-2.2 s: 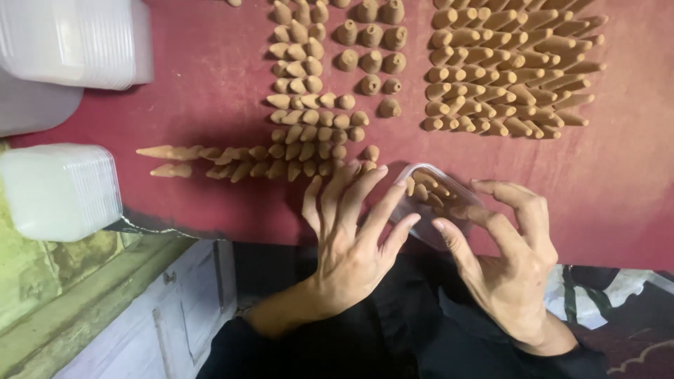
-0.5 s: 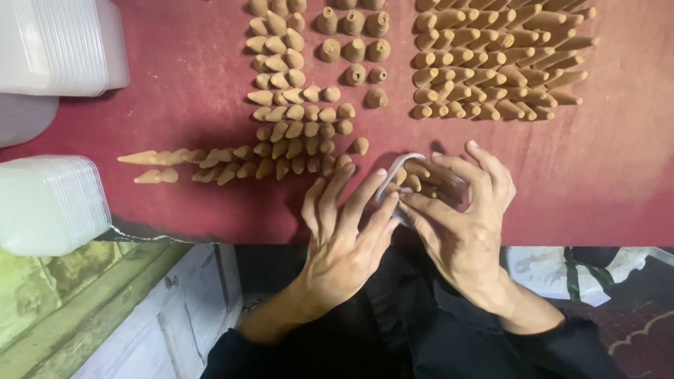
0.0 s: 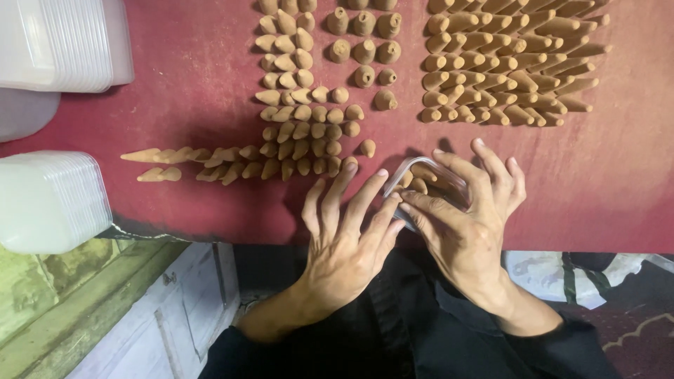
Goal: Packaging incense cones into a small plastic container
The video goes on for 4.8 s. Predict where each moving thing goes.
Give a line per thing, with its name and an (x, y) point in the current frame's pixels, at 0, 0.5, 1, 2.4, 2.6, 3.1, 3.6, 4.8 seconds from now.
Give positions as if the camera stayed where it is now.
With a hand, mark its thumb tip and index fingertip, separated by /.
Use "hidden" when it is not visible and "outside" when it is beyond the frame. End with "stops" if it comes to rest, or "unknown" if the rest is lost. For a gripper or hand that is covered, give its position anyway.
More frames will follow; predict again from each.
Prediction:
small tan incense cone: (350, 163) (350, 163) (348, 164) (409, 196) (408, 193) hidden hidden hidden
small tan incense cone: (334, 165) (334, 165) (334, 165) (334, 165) (334, 165) (334, 165) (334, 165) (380, 195)
left hand: (405, 217)/(397, 196) (370, 214)/(351, 189) (322, 188)/(322, 177) (437, 247)/(417, 204) (435, 241)/(412, 204) (391, 219)/(374, 191) (317, 193)/(306, 179) (369, 218)/(373, 219)
right hand: (401, 204)/(406, 196) (402, 202)/(415, 186) (335, 184)/(336, 170) (420, 214)/(427, 204) (418, 211)/(424, 200) (412, 216)/(423, 204) (340, 195)/(351, 179) (381, 222)/(386, 220)

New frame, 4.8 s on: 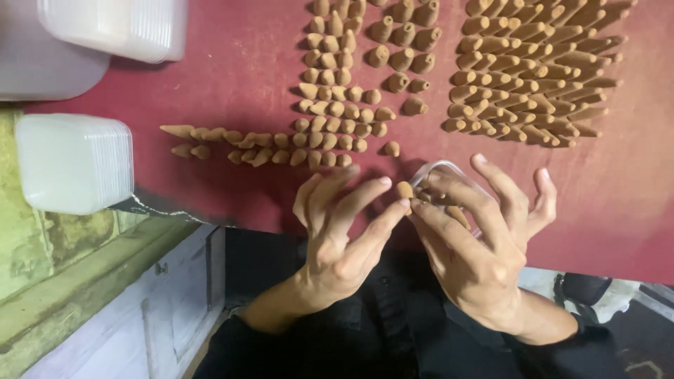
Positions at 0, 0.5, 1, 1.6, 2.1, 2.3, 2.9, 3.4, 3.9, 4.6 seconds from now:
small tan incense cone: (404, 191) (449, 220) (436, 210) (436, 208) hidden hidden hidden (437, 209) stops
small tan incense cone: (392, 149) (392, 149) (392, 149) (392, 149) (392, 149) (392, 149) (400, 155) (453, 218) (447, 225) (443, 219)
left hand: (403, 202)/(407, 203) (464, 232)/(466, 230) (455, 217)/(456, 218) (455, 215)/(455, 208) (395, 183)/(386, 165) (392, 185)/(387, 161) (394, 192)/(395, 161) (462, 245)/(468, 224) (460, 248)/(458, 230) (457, 239)/(460, 225)
right hand: (412, 208)/(417, 205) (469, 237)/(472, 235) (459, 223)/(464, 223) (457, 223)/(460, 214) (426, 187)/(440, 179) (404, 173)/(415, 155) (402, 166)/(406, 157) (468, 234)/(476, 230) (465, 239)/(472, 235) (461, 231)/(467, 221)

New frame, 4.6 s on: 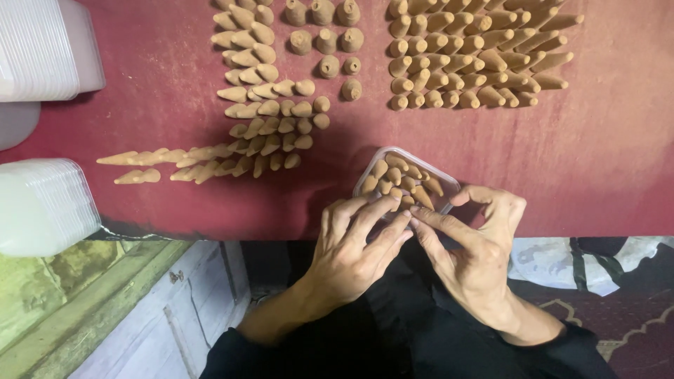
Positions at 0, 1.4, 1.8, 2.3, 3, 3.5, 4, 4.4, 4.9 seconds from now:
small clear plastic container: (406, 186) (362, 206) (370, 198) (407, 195) (425, 183) (417, 184) stops
left hand: (410, 229)/(408, 214) (269, 182)/(257, 170) (326, 209)/(310, 190) (386, 211)/(363, 178) (409, 210)/(385, 180) (404, 209)/(381, 177) (401, 212)/(383, 176) (410, 227)/(380, 176) (410, 226)/(381, 174)
right hand: (414, 218)/(419, 208) (283, 203)/(282, 182) (356, 194)/(373, 171) (443, 195)/(450, 171) (395, 186)/(401, 164) (400, 184)/(398, 164) (393, 208)/(390, 182) (395, 206)/(376, 183) (400, 212)/(389, 186)

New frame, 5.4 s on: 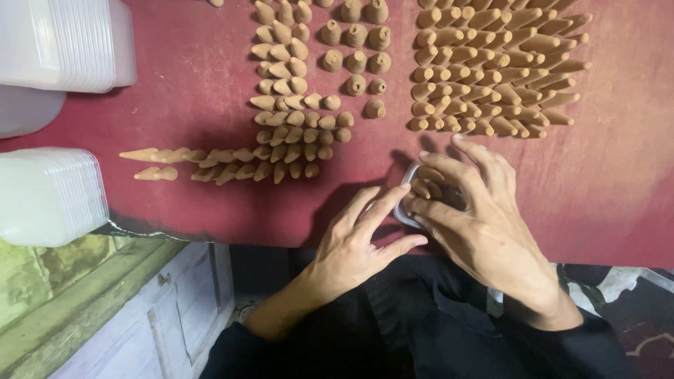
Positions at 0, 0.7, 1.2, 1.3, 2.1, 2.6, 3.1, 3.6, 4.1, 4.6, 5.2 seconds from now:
small clear plastic container: (438, 199) (443, 216) (443, 216) (443, 216) (449, 200) (447, 200) stops
large tan incense cone: (375, 108) (381, 113) (402, 132) (416, 155) (442, 200) (446, 189) (443, 188) stops
large tan incense cone: (356, 85) (356, 85) (356, 85) (356, 85) (356, 85) (356, 85) (356, 85) (356, 85) (356, 85) (357, 80) (407, 151)
left hand: (425, 240)/(406, 187) (371, 128)/(369, 111) (402, 146)/(401, 139) (423, 170)/(416, 163) (438, 203)/(436, 190) (434, 203)/(431, 183) (430, 208)/(429, 182) (431, 198)/(432, 187) (410, 178)/(395, 158) (356, 109)/(347, 89) (406, 193)/(395, 150)
right hand: (415, 226)/(410, 198) (385, 123)/(387, 97) (403, 148)/(412, 122) (419, 172)/(426, 147) (453, 219)/(465, 195) (445, 206)/(461, 194) (441, 201)/(455, 191) (436, 204)/(446, 184) (434, 180)/(447, 159) (375, 97)/(374, 75) (401, 170)/(409, 140)

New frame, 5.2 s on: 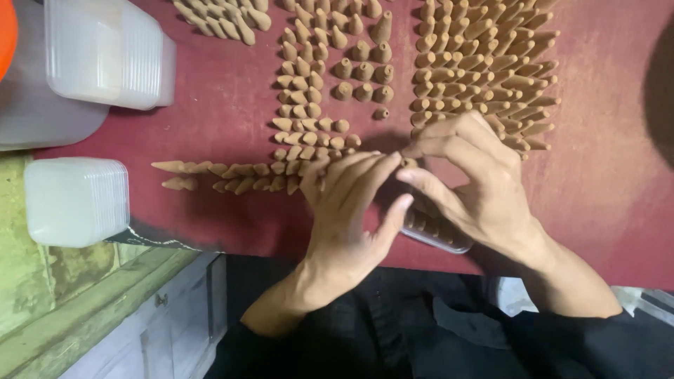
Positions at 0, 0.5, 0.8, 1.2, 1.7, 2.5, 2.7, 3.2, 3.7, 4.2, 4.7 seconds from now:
large tan incense cone: (408, 163) (478, 232) (474, 215) (474, 214) (464, 209) (455, 206) (457, 206) (456, 210) (456, 214) (456, 214) hidden
large tan incense cone: (383, 94) (383, 94) (383, 94) (383, 94) (383, 94) (383, 94) (383, 94) (383, 94) (386, 89) (406, 106) (477, 209)
left hand: (408, 195)/(398, 159) (465, 246)/(467, 217) (458, 234)/(455, 202) (459, 241)/(458, 199) (454, 236)/(453, 197) (455, 230)/(443, 204) (456, 233)/(444, 203) (389, 149)/(365, 123) (383, 110)/(380, 94) (409, 126)/(406, 103) (492, 212)/(483, 197)
right hand: (403, 176)/(410, 152) (465, 240)/(486, 225) (476, 229)/(490, 205) (472, 224)/(489, 208) (457, 218)/(470, 203) (452, 221)/(460, 204) (454, 222)/(462, 203) (421, 157)/(434, 141) (403, 106)/(403, 89) (409, 117)/(421, 106) (483, 220)/(500, 205)

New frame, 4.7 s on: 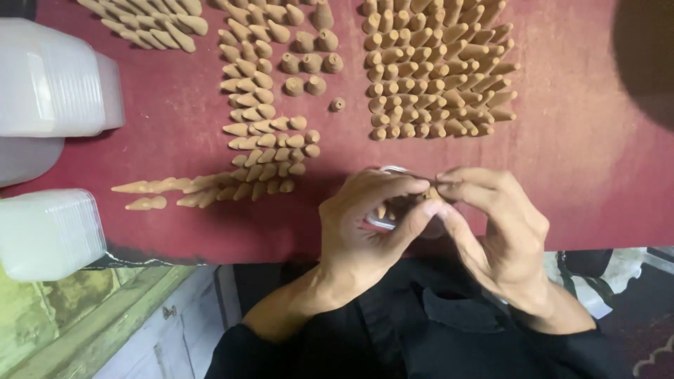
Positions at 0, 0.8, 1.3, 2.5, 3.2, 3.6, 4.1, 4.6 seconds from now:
small clear plastic container: (405, 201) (419, 202) (411, 203) stops
large tan incense cone: (405, 196) (421, 194) (413, 196) (395, 191) stops
large tan incense cone: hidden hidden (431, 196) (413, 196) stops
large tan incense cone: (333, 63) (333, 63) (333, 63) (333, 63) (333, 63) (338, 59) (369, 100) (396, 228)
left hand: (434, 200)/(421, 186) (425, 205)/(424, 192) (410, 208)/(413, 195) (345, 108)/(317, 75) (341, 101)/(326, 71) (338, 102)/(326, 70) (361, 143)/(356, 103) (384, 243)/(387, 219)
right hand: (433, 207)/(446, 190) (433, 211)/(445, 193) (422, 207)/(436, 194) (358, 99)/(369, 70) (347, 78)/(348, 71) (345, 82)/(340, 63) (367, 113)/(369, 92) (396, 242)/(408, 229)

